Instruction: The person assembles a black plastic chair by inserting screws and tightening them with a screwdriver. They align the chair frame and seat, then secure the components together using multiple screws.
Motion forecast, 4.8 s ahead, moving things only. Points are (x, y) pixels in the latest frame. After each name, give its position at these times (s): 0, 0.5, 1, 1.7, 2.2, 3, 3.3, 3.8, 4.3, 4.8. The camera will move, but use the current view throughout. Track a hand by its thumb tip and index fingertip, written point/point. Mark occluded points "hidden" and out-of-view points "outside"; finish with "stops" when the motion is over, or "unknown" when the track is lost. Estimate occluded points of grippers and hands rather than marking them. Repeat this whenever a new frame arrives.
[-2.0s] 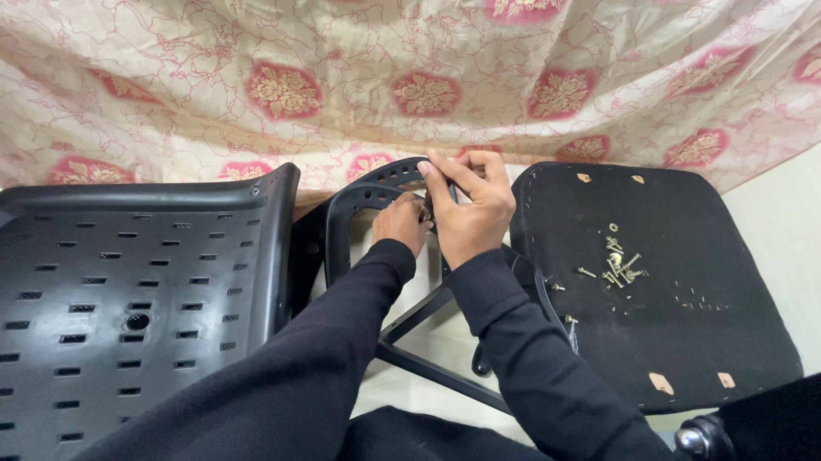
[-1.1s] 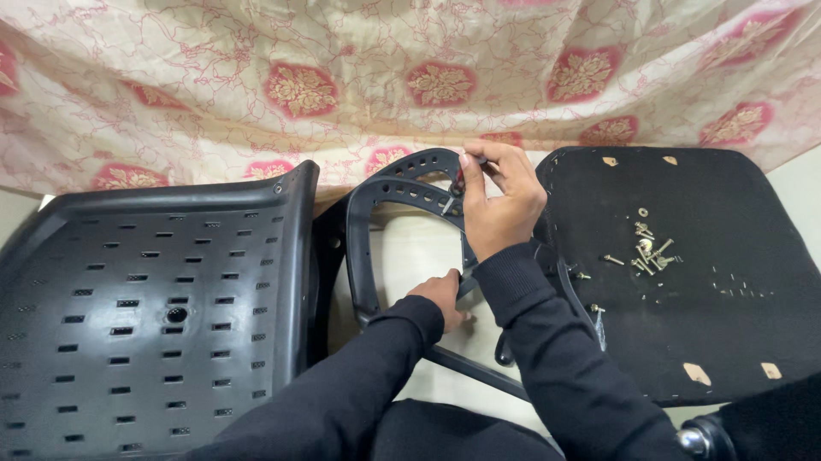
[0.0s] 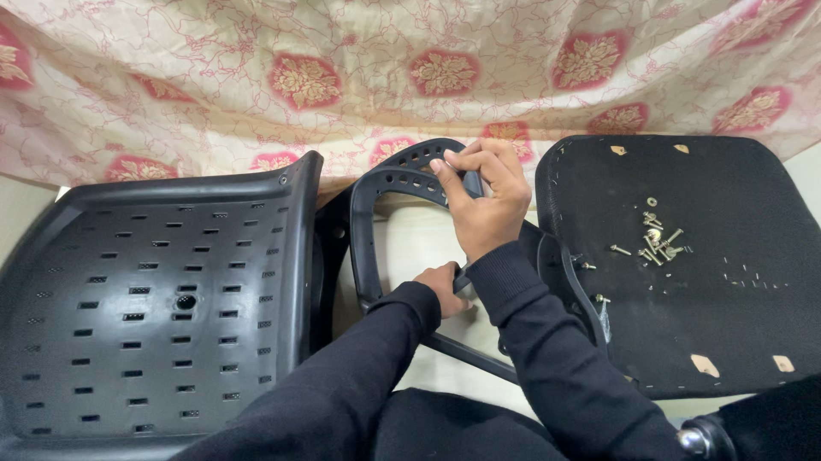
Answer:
left hand: (470, 305)/(454, 278) (471, 306)/(453, 279) (473, 306)/(453, 282) (472, 305)/(453, 280) (472, 306)/(453, 282) (463, 232)/(431, 225) (463, 175)/(443, 140) (456, 181)/(448, 168) (452, 212)/(443, 205) (451, 241)/(427, 211)
right hand: (439, 165)/(453, 162) (430, 172)/(441, 158) (446, 163)/(466, 157) (438, 171)/(446, 160) (437, 168)/(447, 153) (456, 159)/(457, 140) (445, 163)/(450, 147) (447, 161)/(447, 142) (431, 168)/(438, 152) (426, 165)/(443, 151)

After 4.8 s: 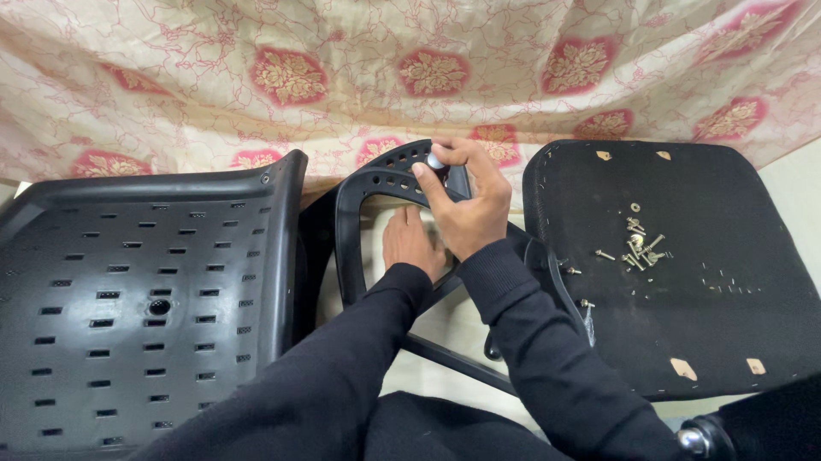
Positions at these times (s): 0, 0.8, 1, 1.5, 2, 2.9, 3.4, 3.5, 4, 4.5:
screwdriver with dark handle and silver cap: (436, 164) (432, 170) (429, 169) (459, 167) (447, 168) (427, 169) (441, 162) stops
left hand: (442, 244)/(417, 213) (445, 273)/(391, 226) stops
right hand: (420, 168)/(437, 154) (416, 171)/(421, 152) (425, 164)/(422, 148) (451, 153)/(473, 144) (440, 160)/(452, 146) (410, 171)/(417, 159) (434, 158)/(442, 145) (429, 162)/(448, 151) (430, 164)/(446, 146) (430, 162)/(443, 147)

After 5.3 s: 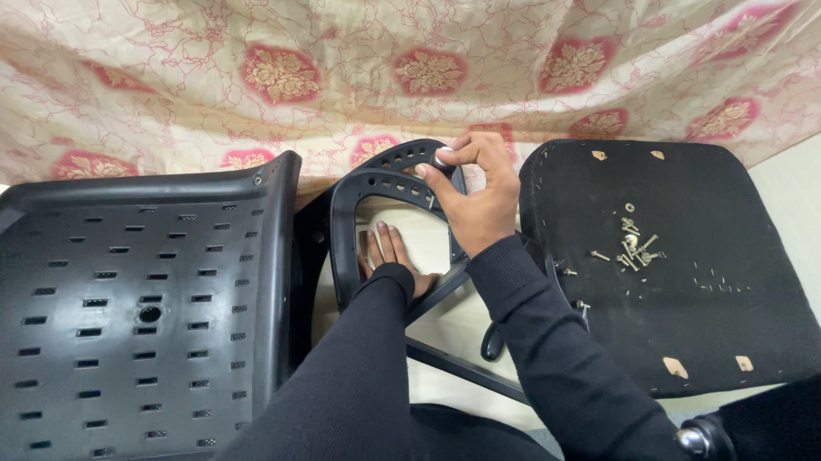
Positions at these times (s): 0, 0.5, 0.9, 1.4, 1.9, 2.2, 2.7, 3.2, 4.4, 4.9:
screwdriver with dark handle and silver cap: (443, 166) (436, 163) (431, 163) (440, 164) (449, 160) (437, 161) (445, 159) (435, 160) (419, 191) (419, 204)
black plastic chair armrest frame: (345, 197) (345, 197) (345, 197) (345, 197) (345, 197) (345, 197) (345, 197) (346, 202) (337, 193) (357, 178)
left hand: (440, 276)/(387, 225) (442, 276)/(387, 225) (442, 275)/(386, 225) (444, 277)/(388, 225) (441, 280)/(389, 225) (445, 249)/(405, 225) (456, 164)/(443, 137) (473, 162)/(436, 166) (431, 194)/(414, 165) (417, 177)/(373, 209)
right hand: (424, 170)/(448, 164) (424, 176)/(436, 162) (422, 171)/(434, 160) (422, 170)/(445, 161) (450, 163)/(452, 142) (441, 170)/(440, 148) (468, 162)/(459, 134) (458, 204)/(454, 165) (418, 210)/(412, 181) (414, 218)/(416, 193)

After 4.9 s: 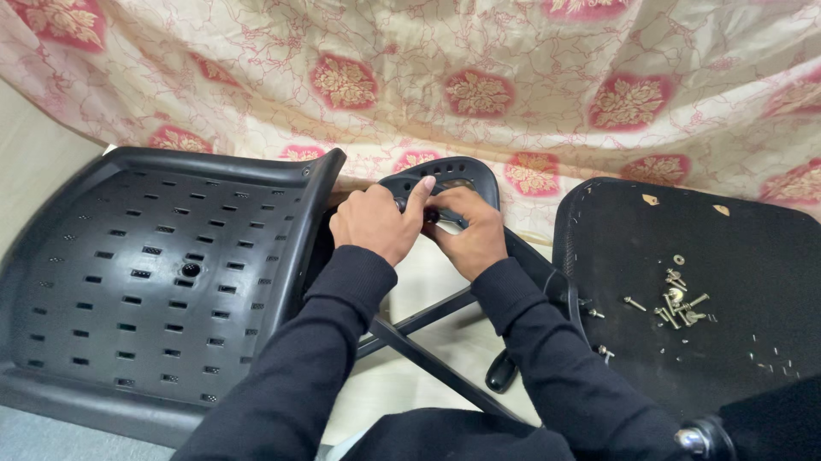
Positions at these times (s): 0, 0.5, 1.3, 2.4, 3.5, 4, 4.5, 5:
screwdriver with dark handle and silver cap: (428, 214) (428, 190) (439, 190) (424, 192) (426, 185) (440, 199) (435, 205) (435, 185)
black plastic chair armrest frame: (389, 186) (371, 197) (368, 205) (415, 183) (445, 205) (373, 193) (446, 205) (373, 193)
left hand: (428, 187)/(386, 212) (450, 202)/(439, 164) (476, 191)/(442, 179) (453, 194)/(417, 180) (440, 190)/(419, 174) (438, 201)/(453, 162) (441, 169)/(405, 188) (445, 196)/(454, 158)
right hand: (422, 226)/(428, 203) (439, 213)/(446, 189) (445, 211)/(458, 186) (440, 217)/(435, 194) (433, 213)/(443, 179) (440, 210)/(442, 181) (425, 224)/(440, 186) (441, 209)/(441, 185)

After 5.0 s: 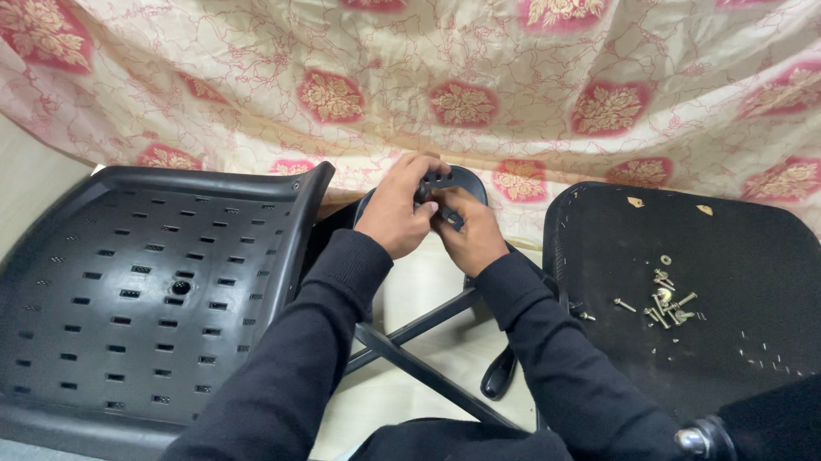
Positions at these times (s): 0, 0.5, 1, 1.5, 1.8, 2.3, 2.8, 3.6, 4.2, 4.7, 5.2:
left hand: (433, 205)/(441, 168) (455, 179)/(430, 164) (459, 185)/(426, 178) (448, 190)/(423, 167) (453, 182)/(421, 170) (453, 190)/(421, 182) (460, 192)/(429, 178) (457, 195)/(423, 194) (460, 195)/(427, 190) (458, 194)/(428, 168) (439, 201)/(427, 154)
right hand: (431, 218)/(430, 194) (441, 210)/(447, 191) (443, 216)/(450, 187) (435, 220)/(440, 187) (435, 211)/(441, 188) (439, 207)/(450, 190) (436, 214)/(447, 184) (434, 220)/(442, 196) (437, 224)/(446, 195) (431, 218)/(440, 185) (434, 222)/(437, 199)

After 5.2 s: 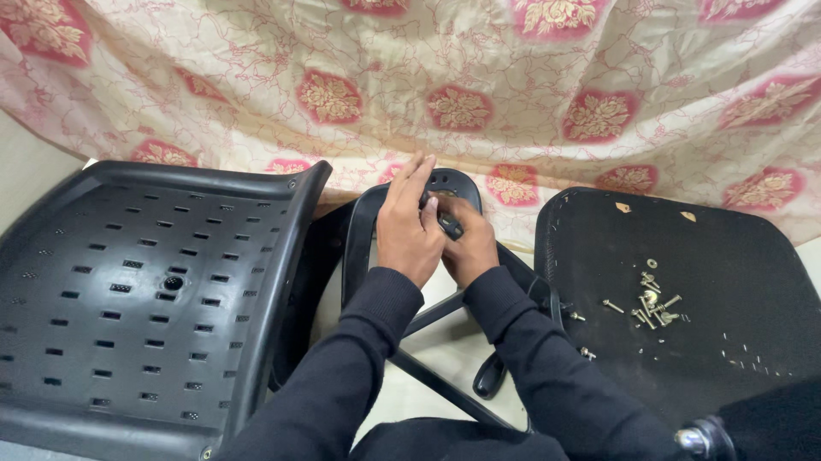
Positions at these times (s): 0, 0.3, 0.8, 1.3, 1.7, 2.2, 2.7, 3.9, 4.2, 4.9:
screwdriver with dark handle and silver cap: (425, 201) (404, 189) (417, 197) (434, 238) (428, 239) (420, 240) (422, 229) (422, 248) (448, 236) (488, 213)
black plastic chair armrest frame: (363, 209) (433, 208) (437, 207) (370, 209) (370, 198) (372, 202) (370, 200) (371, 207) stops
left hand: (436, 199)/(426, 153) (425, 174)/(398, 186) (430, 206)/(410, 196) (436, 251)/(424, 226) (421, 213)/(409, 208) (414, 249)/(404, 233) (424, 234)/(404, 213) (426, 234)/(438, 238) (433, 222)/(452, 228) (383, 263)/(351, 246)
right hand: (430, 221)/(433, 199) (481, 220)/(489, 205) (481, 247)/(491, 231) (480, 248)/(490, 230) (478, 248)/(489, 230) (478, 250)/(488, 231) (478, 250)/(489, 231) (434, 255)/(430, 220) (427, 245)/(433, 219) (477, 203)/(492, 212)

